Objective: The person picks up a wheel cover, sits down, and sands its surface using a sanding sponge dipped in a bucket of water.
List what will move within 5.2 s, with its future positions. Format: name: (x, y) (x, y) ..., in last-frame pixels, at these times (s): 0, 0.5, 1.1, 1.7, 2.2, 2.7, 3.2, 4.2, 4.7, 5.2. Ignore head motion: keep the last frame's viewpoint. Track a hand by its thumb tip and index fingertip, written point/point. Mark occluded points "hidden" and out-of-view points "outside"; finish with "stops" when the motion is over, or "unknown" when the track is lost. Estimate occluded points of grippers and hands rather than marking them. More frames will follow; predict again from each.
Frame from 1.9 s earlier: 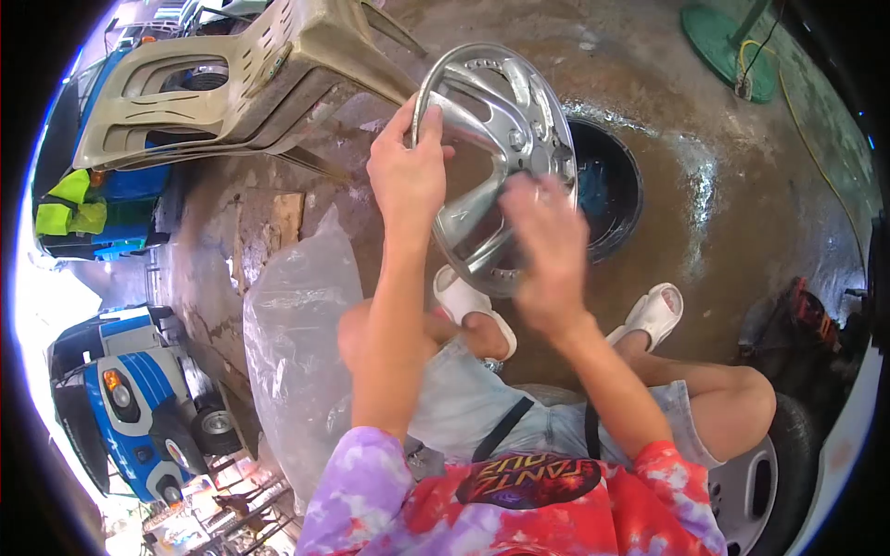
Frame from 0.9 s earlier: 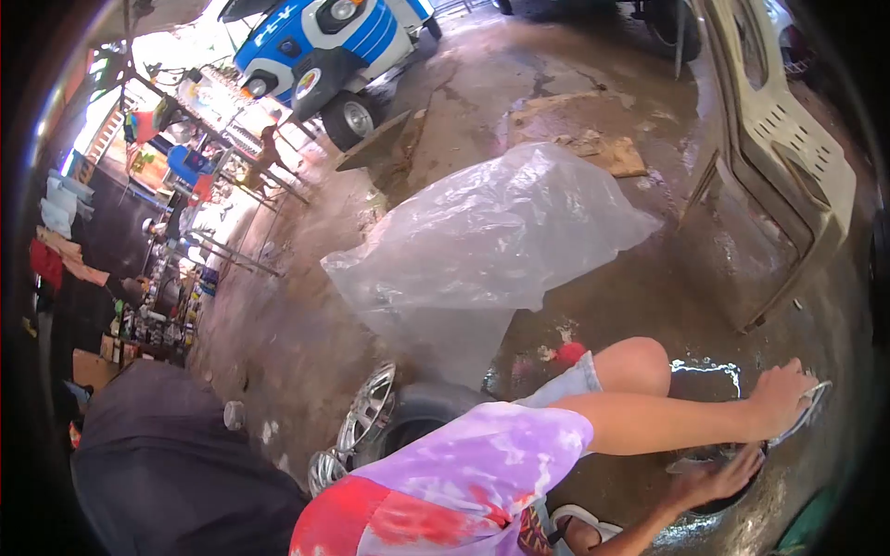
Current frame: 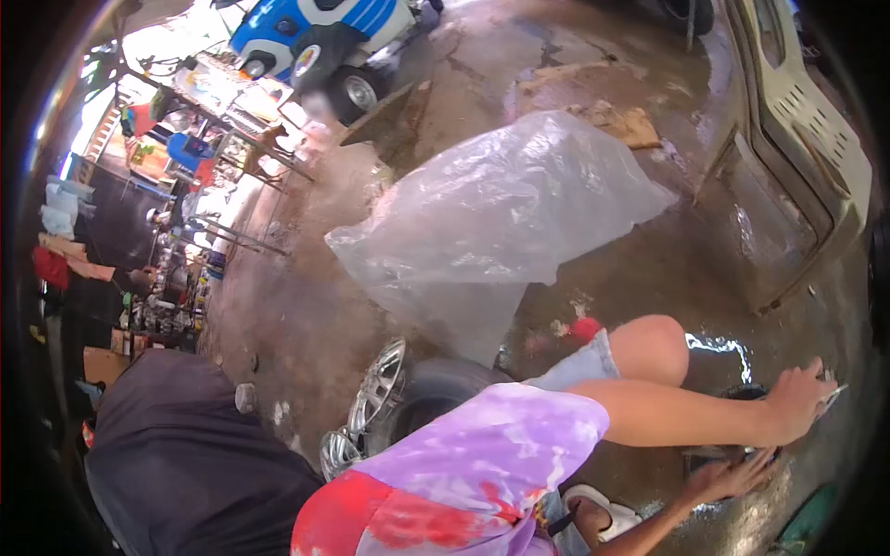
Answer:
chrome wheel cover: (779, 439) (787, 421) (800, 443) (787, 452) (784, 450) (787, 453) (789, 446) (785, 454) (783, 462) (783, 463)
black sanding sponge: hidden hidden (757, 440) (765, 456) (770, 452) (807, 431) (785, 436) (783, 455) (823, 446) (820, 444)
left hand: (812, 407)/(820, 392) (814, 403)/(820, 387) (825, 409)/(829, 376) (829, 413)/(829, 381) (828, 405)/(823, 382) (830, 401)/(823, 385) (833, 396)/(821, 390) (824, 409)/(812, 405) (824, 420)/(815, 406) (822, 422)/(813, 411)
right hand: (747, 449)/(773, 440) (748, 448)/(770, 435) (722, 461)/(758, 433) (728, 460)/(766, 447) (740, 448)/(777, 450) (771, 432)/(809, 426) (748, 452)/(783, 431) (767, 445)/(800, 438) (793, 440)/(830, 431) (791, 435)/(827, 427)

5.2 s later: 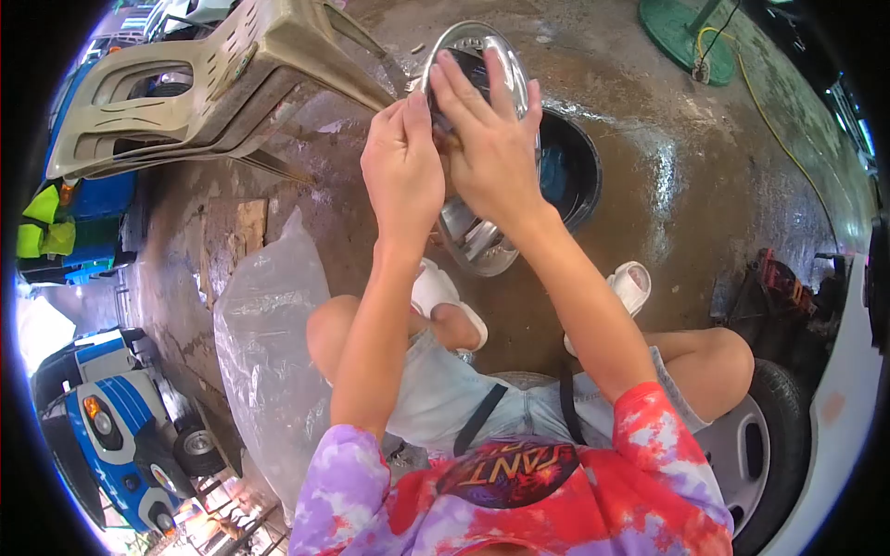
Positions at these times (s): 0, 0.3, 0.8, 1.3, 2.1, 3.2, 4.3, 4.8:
chrome wheel cover: (484, 147) (483, 144) (476, 146) (465, 148) (484, 148) (481, 144) (462, 145) (463, 146)
black sanding sponge: (463, 83) (484, 133) (501, 123) (504, 152) (500, 197) (417, 183) (558, 160) (554, 143)
left hand: (416, 101)/(424, 108) (403, 96)/(422, 112) (412, 94)/(422, 99) (414, 92)/(415, 95) (422, 113)/(426, 114) (385, 109)/(400, 95) (362, 95)/(373, 89) (360, 96)/(379, 94)
right hand: (444, 145)/(432, 82) (463, 183)/(460, 127) (509, 162)/(481, 119) (531, 188)/(484, 156) (513, 221)/(489, 176) (417, 241)/(416, 168) (558, 165)/(560, 160) (571, 145)/(555, 128)

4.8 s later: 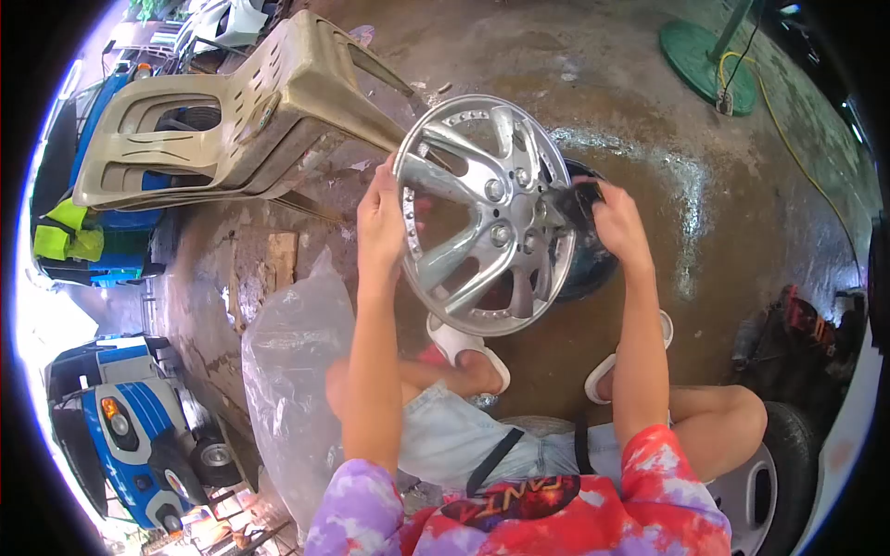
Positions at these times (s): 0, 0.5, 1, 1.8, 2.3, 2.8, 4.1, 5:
chrome wheel cover: (487, 214) (495, 220) (490, 214) (485, 225) (493, 222) (501, 209) (506, 213) (496, 214)
black sanding sponge: (578, 203) (457, 173) (477, 195) (506, 230) (481, 289) (448, 264) (458, 188) (443, 200)
left hand: (384, 165)/(404, 157) (412, 155)/(434, 169) (402, 165)/(425, 181) (416, 171)/(435, 173) (399, 175)/(434, 183) (397, 183)/(421, 181) (445, 200)/(444, 180) (444, 196)/(450, 171)
right hand: (594, 205)/(579, 185) (484, 214)/(441, 171) (488, 277)/(478, 231) (527, 256)/(485, 234) (481, 332)/(455, 294) (436, 311)/(430, 265) (452, 220)/(450, 159) (464, 267)/(421, 222)

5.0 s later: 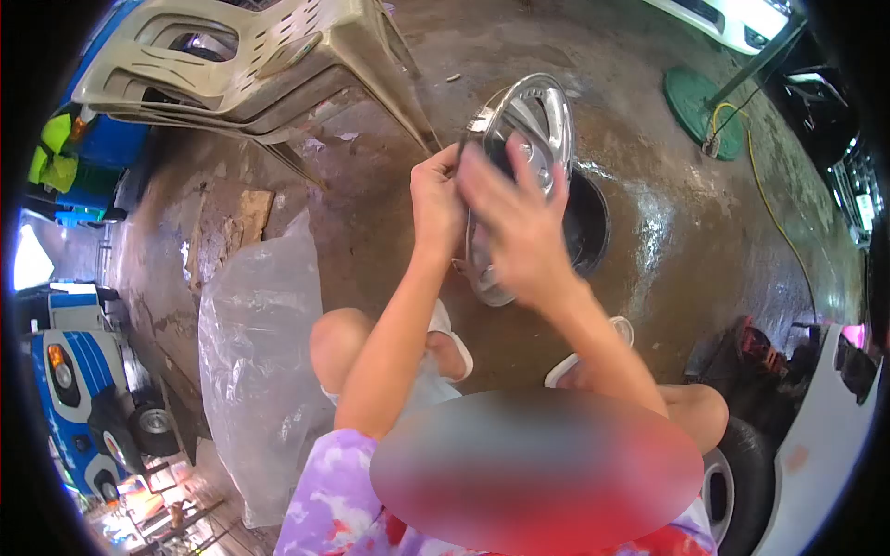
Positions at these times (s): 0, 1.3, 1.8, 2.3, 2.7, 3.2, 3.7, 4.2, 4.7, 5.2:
chrome wheel cover: (519, 188) (526, 195) (529, 198) (520, 203) (517, 208) (513, 206) (502, 211) (505, 211) (505, 202) (515, 210)
black sanding sponge: (481, 161) (530, 250) (508, 259) (496, 259) (530, 239) (534, 236) (521, 234) (505, 272) (500, 277) (524, 244)
left hand: (475, 162)/(484, 141) (462, 156)/(471, 154) (470, 157)/(478, 162) (465, 159)/(468, 158) (470, 158)/(480, 162) (474, 160)/(482, 161) (478, 163)/(482, 164) (473, 163)/(478, 160) (464, 160)/(469, 159) (463, 161)/(472, 164)
right hand: (484, 228)/(460, 175) (530, 288)/(542, 240) (497, 307)/(485, 272) (502, 317)/(474, 276) (542, 276)/(518, 232) (543, 280)/(521, 235) (529, 268)/(512, 230) (507, 313)/(486, 274) (502, 321)/(478, 278) (509, 286)/(504, 242)

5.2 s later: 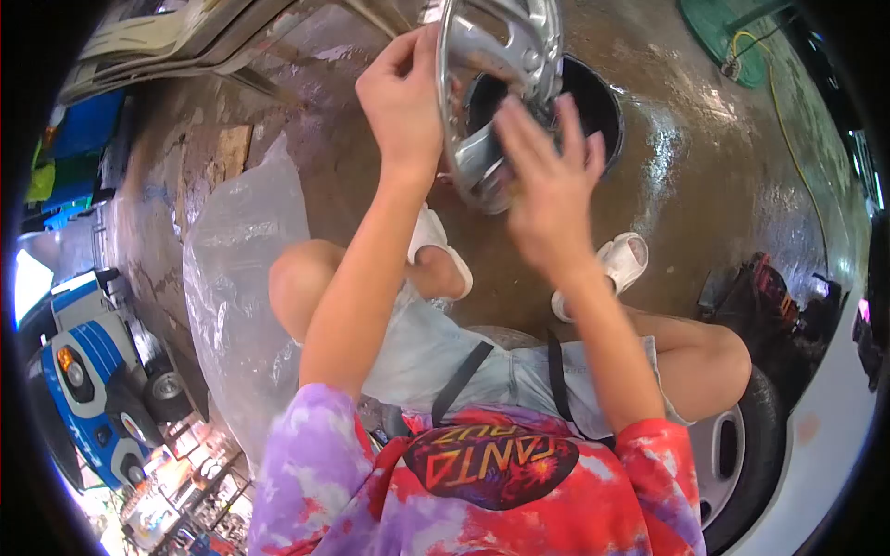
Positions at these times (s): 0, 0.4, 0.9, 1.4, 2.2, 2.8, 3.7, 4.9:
chrome wheel cover: (506, 86) (507, 79) (503, 84) (518, 66) (449, 77) (498, 82) (501, 47) (503, 55)
black sanding sponge: (520, 131) (505, 153) (668, 42) (556, 120) (565, 117) (495, 91) (512, 79) (546, 44)
left hand: (430, 28)/(445, 36) (425, 27)/(441, 39) (413, 29)/(431, 42) outside/(391, 2) (344, 36)/(333, 21) (405, 18)/(395, 11) (427, 3)/outside outside
right hand: (504, 184)/(495, 128) (508, 188)/(490, 142) (661, 62)/(656, 20) (554, 130)/(557, 121) (559, 124)/(576, 116) (496, 133)/(482, 72) (504, 92)/(500, 48) (542, 81)/(524, 36)

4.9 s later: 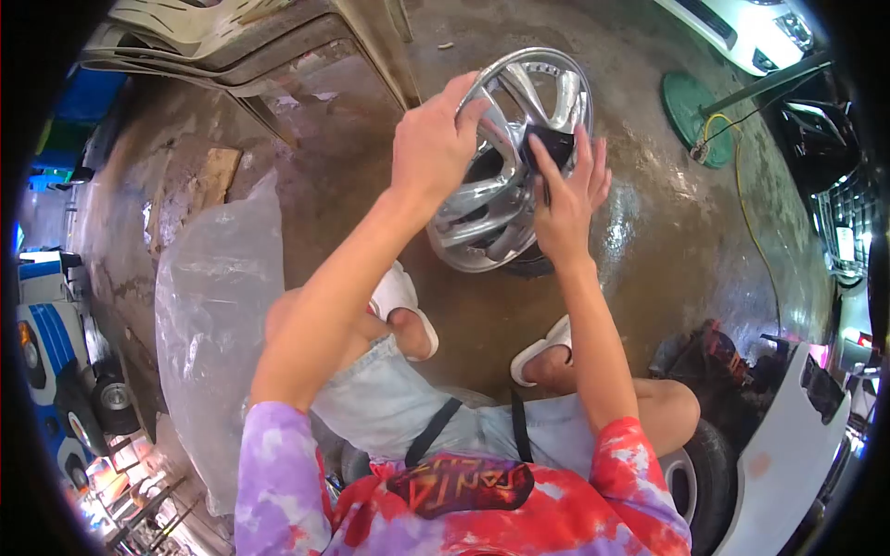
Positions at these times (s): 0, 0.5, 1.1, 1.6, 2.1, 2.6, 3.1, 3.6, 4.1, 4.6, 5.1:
chrome wheel cover: (517, 161) (523, 165) (523, 164) (519, 161) (521, 161) (531, 165) (536, 166) (537, 169) (532, 172) (546, 175) (553, 172)
black sanding sponge: (549, 149) (589, 161) (577, 132) (566, 113) (582, 137) (584, 123) (571, 104) (588, 130) (605, 157) (599, 106) (633, 171)
left hand: (484, 100)/(476, 78) (499, 101)/(491, 78) (509, 98)/(501, 73) (515, 100)/(511, 76) (517, 102)/(513, 75) (526, 103)/(523, 75) (528, 112)/(522, 80) (532, 118)/(528, 87) (530, 121)/(528, 87) (539, 128)/(536, 91) (539, 130)/(541, 90)
right hand: (539, 180)/(533, 139) (602, 152)/(601, 132) (562, 127)/(574, 116) (547, 102)/(565, 100) (557, 120)/(574, 119) (564, 116)/(582, 114) (548, 97)/(571, 96) (562, 114)/(580, 114) (582, 133)/(599, 138) (573, 91)/(589, 92) (621, 150)/(633, 156)

